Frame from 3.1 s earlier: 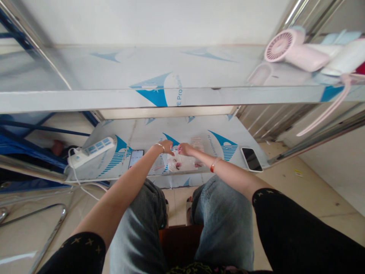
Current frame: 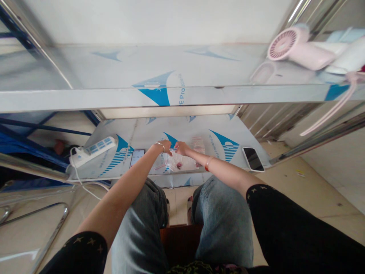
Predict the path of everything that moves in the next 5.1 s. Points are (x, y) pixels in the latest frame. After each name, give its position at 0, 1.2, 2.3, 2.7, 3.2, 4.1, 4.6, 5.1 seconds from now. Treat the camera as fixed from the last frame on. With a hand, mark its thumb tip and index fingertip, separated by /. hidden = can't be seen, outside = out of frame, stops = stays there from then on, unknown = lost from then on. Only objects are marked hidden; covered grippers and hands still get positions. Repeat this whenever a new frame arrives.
small clear zip bag: (171, 150) (173, 144) (178, 142) stops
right hand: (175, 151)/(175, 151) (175, 146)/(172, 145) (183, 145)/(179, 145) stops

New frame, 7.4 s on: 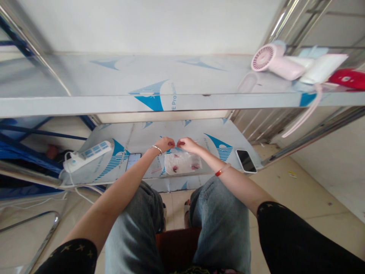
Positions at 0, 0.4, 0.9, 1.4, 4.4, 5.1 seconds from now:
small clear zip bag: (176, 146) (176, 147) (176, 149) (176, 149) (191, 151) hidden
left hand: (174, 146)/(174, 147) (176, 147)/(175, 149) (174, 149)/(173, 151) (175, 150)/(171, 152) (160, 161)/(161, 160) (157, 168)/(159, 162)
right hand: (179, 146)/(176, 147) (177, 149)/(176, 150) (177, 151)/(178, 154) (174, 152)/(175, 153) (192, 160)/(189, 158) unknown

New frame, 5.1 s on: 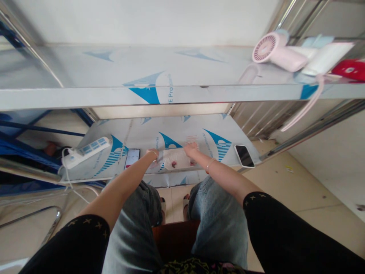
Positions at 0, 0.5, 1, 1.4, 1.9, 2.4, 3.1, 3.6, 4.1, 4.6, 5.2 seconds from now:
small clear zip bag: hidden hidden (154, 149) (169, 140) (168, 140) (169, 136) (170, 133) (172, 136) (173, 137) (171, 132) (172, 135)
left hand: (156, 163)/(158, 157) (157, 158)/(159, 154) (153, 152)/(155, 148) (164, 139)/(165, 138) (165, 136)/(166, 135) (166, 131)/(163, 129) (171, 131)/(171, 129) (169, 136)/(170, 139) (172, 137)/(169, 140) (167, 135)/(166, 138) (171, 136)/(171, 138)

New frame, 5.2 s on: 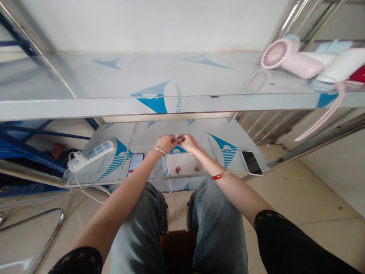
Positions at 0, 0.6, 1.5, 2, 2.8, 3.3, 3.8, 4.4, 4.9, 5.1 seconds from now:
small clear zip bag: (177, 141) (177, 147) (171, 152) (171, 153) stops
left hand: (176, 142)/(175, 143) (179, 155)/(179, 145) (173, 157)/(172, 150) (173, 158)/(172, 150) (175, 160)/(173, 153) stops
right hand: (177, 143)/(177, 140) (177, 152)/(178, 150) (182, 169)/(182, 166) (179, 170)/(180, 168) (181, 151)/(181, 152) (174, 153)/(175, 154) (184, 160)/(182, 159) (179, 171)/(178, 169) unknown

